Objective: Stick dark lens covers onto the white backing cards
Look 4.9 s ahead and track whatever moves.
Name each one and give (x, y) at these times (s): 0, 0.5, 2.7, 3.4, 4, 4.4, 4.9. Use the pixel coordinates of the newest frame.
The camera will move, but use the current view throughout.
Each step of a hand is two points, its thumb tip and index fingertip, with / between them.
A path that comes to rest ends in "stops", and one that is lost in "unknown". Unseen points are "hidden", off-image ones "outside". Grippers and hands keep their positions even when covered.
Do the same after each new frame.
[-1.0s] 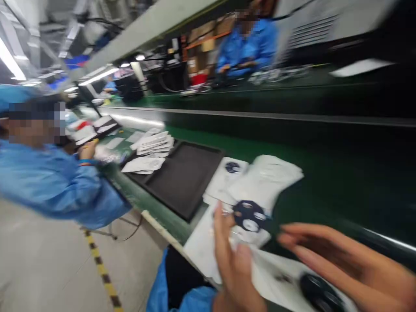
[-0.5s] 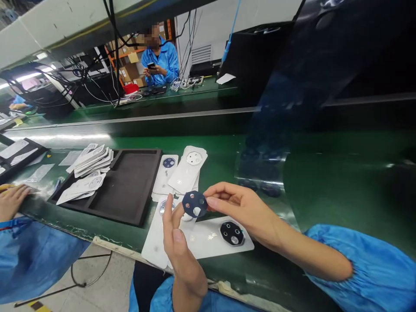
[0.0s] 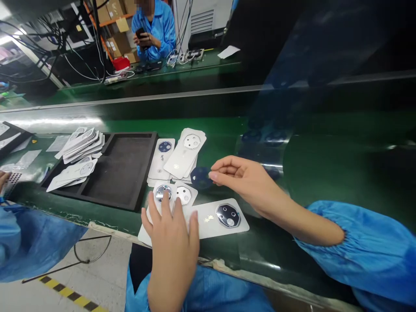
dark round lens cover: (202, 178) (194, 197) (199, 208) (197, 211) (197, 211) hidden hidden
white backing card: (181, 204) (183, 223) (187, 225) (185, 225) (184, 223) (184, 223) hidden
white cards with dark lens covers: (155, 213) (155, 213) (155, 213) (155, 213) (160, 206) (183, 218) (189, 229)
left hand: (193, 211)/(182, 197) (223, 259)/(202, 223) (213, 255)/(205, 232) (210, 260)/(199, 224) (163, 219)/(151, 196) (181, 241)/(185, 206) (184, 251)/(189, 218)
right hand: (206, 175)/(211, 173) (197, 192)/(200, 188) (201, 200)/(200, 207) (197, 195)/(198, 196) (197, 199)/(197, 195) (203, 188)/(203, 193) (206, 183)/(204, 191)

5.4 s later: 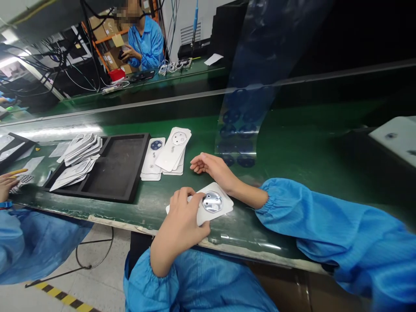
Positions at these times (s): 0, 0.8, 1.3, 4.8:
white cards with dark lens covers: (205, 206) (182, 196) (181, 195) (157, 185)
left hand: (202, 222)/(206, 197) (168, 205)/(166, 195) (178, 207)/(162, 180) (172, 202)/(132, 168)
right hand: (200, 152)/(192, 165) (198, 196)/(193, 193) (184, 191)/(185, 185) unknown

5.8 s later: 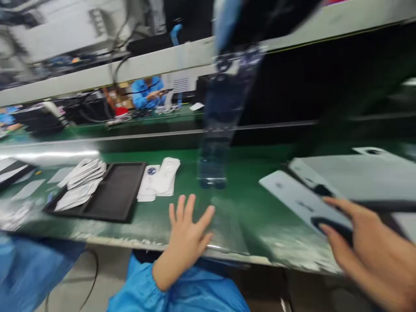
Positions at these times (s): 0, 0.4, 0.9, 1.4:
white cards with dark lens covers: (306, 206) (245, 233) (148, 174) (148, 178)
left hand: (204, 234)/(211, 212) (209, 248)/(219, 232) (150, 177)/(144, 179) (153, 178)/(146, 180)
right hand: (317, 222)/(314, 198) (270, 240)/(244, 218) (167, 168)/(172, 156) (172, 171)/(175, 160)

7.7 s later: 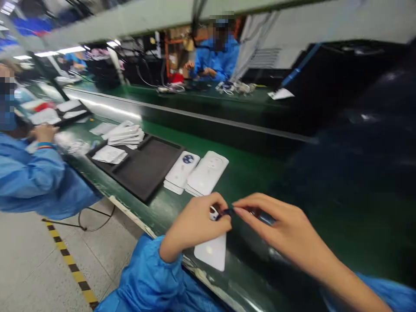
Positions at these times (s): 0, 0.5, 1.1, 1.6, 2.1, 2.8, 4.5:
dark round lens cover: (222, 212) (219, 212) (213, 210) (203, 219) (200, 222) (203, 223) (200, 227)
white backing card: (213, 241) (213, 241) (200, 236) (193, 241) stops
left hand: (228, 218)/(227, 215) (218, 213)/(218, 213) (216, 298)/(211, 244) (213, 289)/(206, 245) (214, 284)/(205, 246) (212, 280)/(204, 247) (198, 275)/(204, 248)
right hand: (239, 211)/(234, 212) (226, 206)/(224, 210) (221, 198)/(214, 199) (210, 213)/(208, 209) (206, 216)/(203, 216) (208, 218)/(206, 219) (198, 222)/(210, 215)

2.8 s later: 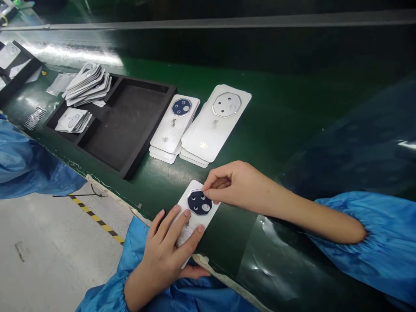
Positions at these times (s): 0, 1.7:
left hand: (212, 276)/(202, 229) (195, 257)/(202, 231)
right hand: (207, 195)/(203, 197) (195, 197)/(210, 189)

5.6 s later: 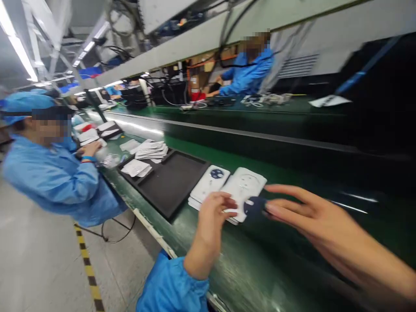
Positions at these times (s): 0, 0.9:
dark round lens cover: (254, 207) (274, 180)
left hand: (234, 200)/(240, 201) (251, 225)/(242, 201)
right hand: (261, 202)/(256, 187) (290, 182)/(285, 181)

